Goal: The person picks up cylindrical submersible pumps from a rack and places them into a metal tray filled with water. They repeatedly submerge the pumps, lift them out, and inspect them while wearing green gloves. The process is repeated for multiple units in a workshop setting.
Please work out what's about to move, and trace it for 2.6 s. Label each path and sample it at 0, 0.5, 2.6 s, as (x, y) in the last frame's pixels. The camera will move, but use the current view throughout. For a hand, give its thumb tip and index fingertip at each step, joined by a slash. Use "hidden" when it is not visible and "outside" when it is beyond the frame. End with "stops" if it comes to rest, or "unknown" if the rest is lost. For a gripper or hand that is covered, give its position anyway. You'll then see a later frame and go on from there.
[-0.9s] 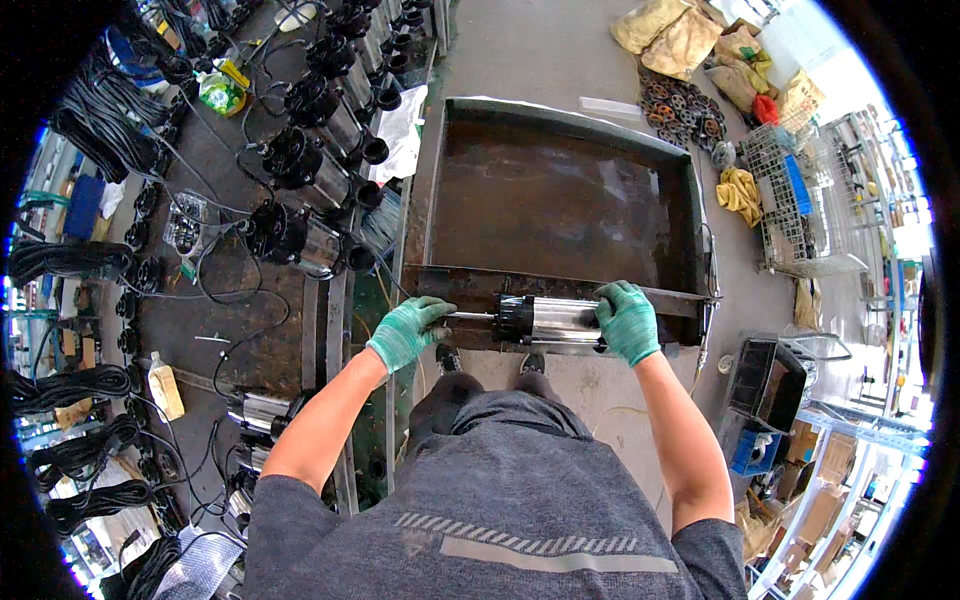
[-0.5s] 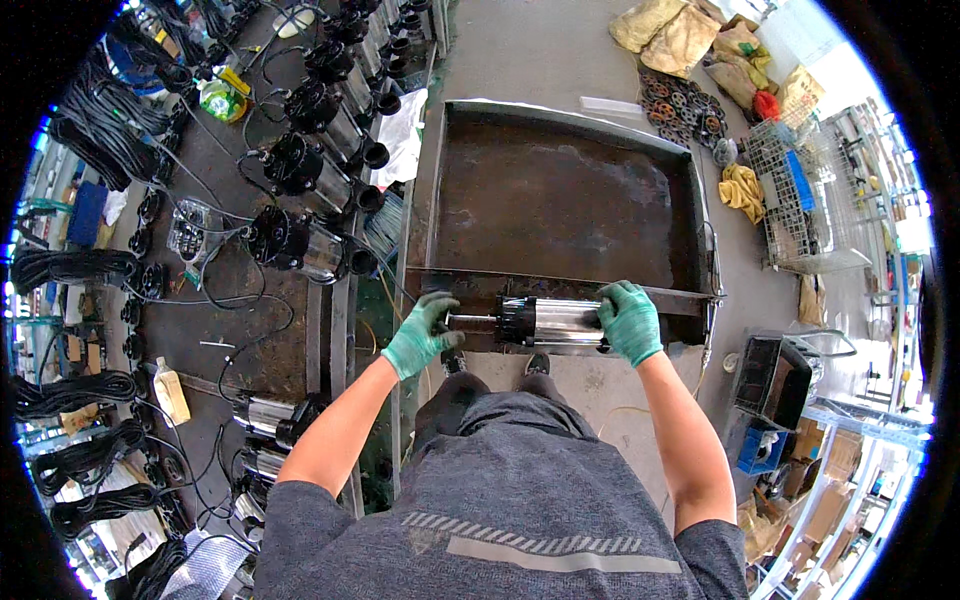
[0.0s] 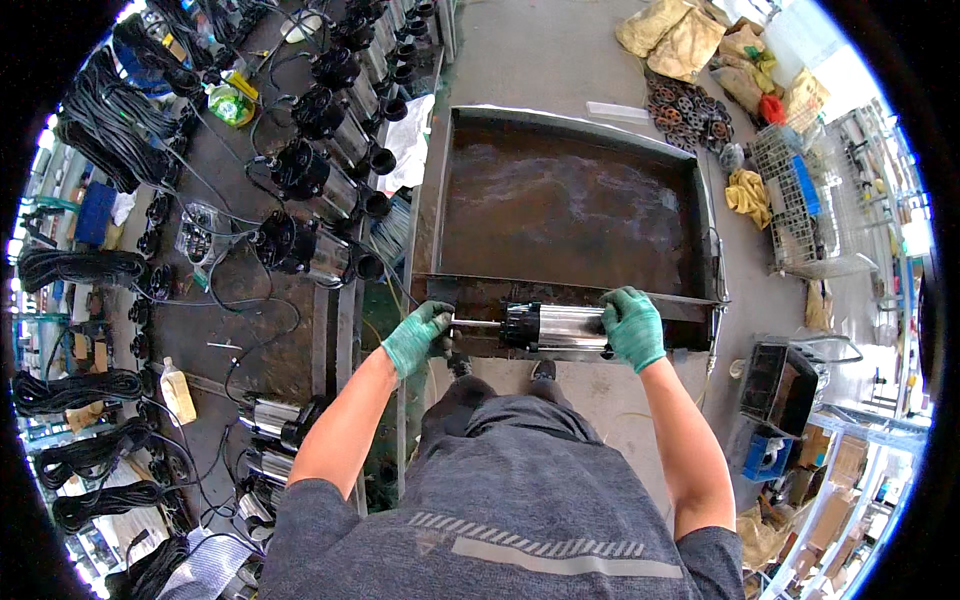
left hand: (451, 311)/(453, 313) (424, 282)/(428, 303) (431, 292)/(427, 288)

